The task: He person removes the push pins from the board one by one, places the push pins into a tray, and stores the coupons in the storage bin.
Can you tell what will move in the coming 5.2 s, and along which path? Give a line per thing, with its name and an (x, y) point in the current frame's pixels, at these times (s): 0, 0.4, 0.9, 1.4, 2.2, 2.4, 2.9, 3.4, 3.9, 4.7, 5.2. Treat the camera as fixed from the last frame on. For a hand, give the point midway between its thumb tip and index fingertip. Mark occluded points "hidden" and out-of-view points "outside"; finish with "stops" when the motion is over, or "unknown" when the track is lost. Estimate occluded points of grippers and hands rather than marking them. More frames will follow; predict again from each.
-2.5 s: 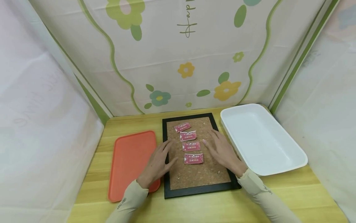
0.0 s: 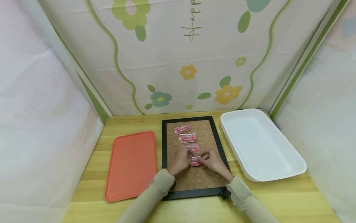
pink coupon: (196, 161) (196, 161) (196, 162) (196, 161) (196, 158) (200, 153) (212, 142) (222, 133) (231, 128) (238, 130) (239, 135)
small push pin: (193, 157) (192, 157) (193, 157) (193, 156) (192, 151) (189, 150) (175, 145) (162, 144) (153, 145) (144, 148) (143, 149)
left hand: (192, 159) (192, 160) (193, 160) (193, 160) (193, 154) (190, 152) (176, 147) (162, 148) (151, 147) (143, 150) (142, 151)
right hand: (199, 159) (199, 160) (200, 160) (200, 160) (203, 157) (208, 152) (221, 139) (232, 131) (241, 127) (247, 129) (248, 136)

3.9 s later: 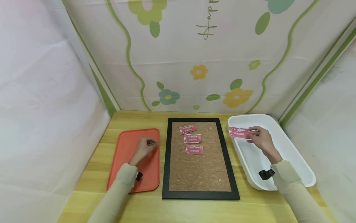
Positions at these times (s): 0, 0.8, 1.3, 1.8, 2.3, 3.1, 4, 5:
pink coupon: (239, 133) (245, 135) (246, 140) stops
small push pin: (157, 143) (149, 145) (147, 146) (148, 147) hidden hidden (147, 147) (147, 147)
left hand: (156, 145) (148, 146) (146, 148) (146, 147) (146, 145) (160, 139) (179, 144) (191, 148)
right hand: (249, 132) (255, 135) (255, 141) (254, 141) (257, 137) (234, 126) (212, 141) (206, 145)

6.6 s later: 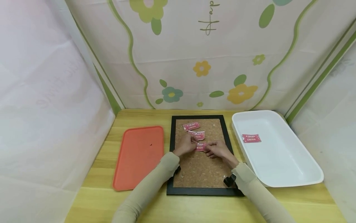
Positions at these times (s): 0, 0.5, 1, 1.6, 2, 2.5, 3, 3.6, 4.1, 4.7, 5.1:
pink coupon: (200, 147) (201, 147) (200, 147) (201, 147) (201, 147) (201, 147) (200, 146) (200, 145) (202, 142) (211, 135) (220, 133)
small push pin: (197, 143) (198, 143) (198, 143) (198, 143) (198, 143) (198, 143) (197, 142) (193, 143) (187, 140) (181, 139) (176, 139)
left hand: (197, 144) (198, 145) (198, 145) (198, 145) (198, 145) (198, 145) (198, 146) (194, 145) (188, 143) (182, 141) (177, 141)
right hand: (205, 148) (205, 148) (205, 149) (206, 149) (205, 150) (206, 149) (206, 149) (207, 147) (210, 143) (220, 137) (229, 133)

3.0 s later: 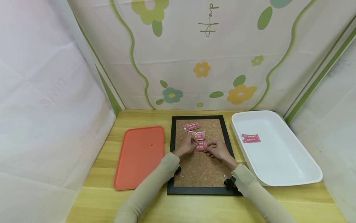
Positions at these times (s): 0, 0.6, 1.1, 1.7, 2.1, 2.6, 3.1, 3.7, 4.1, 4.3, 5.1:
pink coupon: (200, 146) (200, 145) (202, 142) (210, 135) (219, 133) (229, 131) (238, 130) (251, 129) (253, 135) (253, 138) (252, 142)
small push pin: (197, 142) (194, 142) (187, 140) (181, 139) (177, 139) (170, 139) (161, 138) (152, 138) (151, 140) stops
left hand: (198, 145) (195, 145) (189, 143) (182, 141) (178, 141) (170, 141) (161, 139) (152, 139) (150, 141) stops
right hand: (206, 148) (207, 146) (210, 143) (219, 137) (229, 133) (239, 131) (249, 131) (262, 131) (266, 136) (266, 140) (264, 143)

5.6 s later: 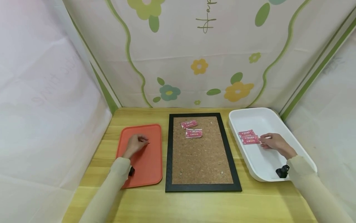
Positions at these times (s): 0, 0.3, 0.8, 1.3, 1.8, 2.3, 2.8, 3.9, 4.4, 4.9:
left hand: (147, 142) (146, 142) (145, 139) (151, 136) (162, 133) (174, 132) (183, 133) (191, 131) stops
right hand: (264, 139) (263, 137) (255, 130) (243, 127) (229, 126) (219, 130) (212, 136) (202, 133) stops

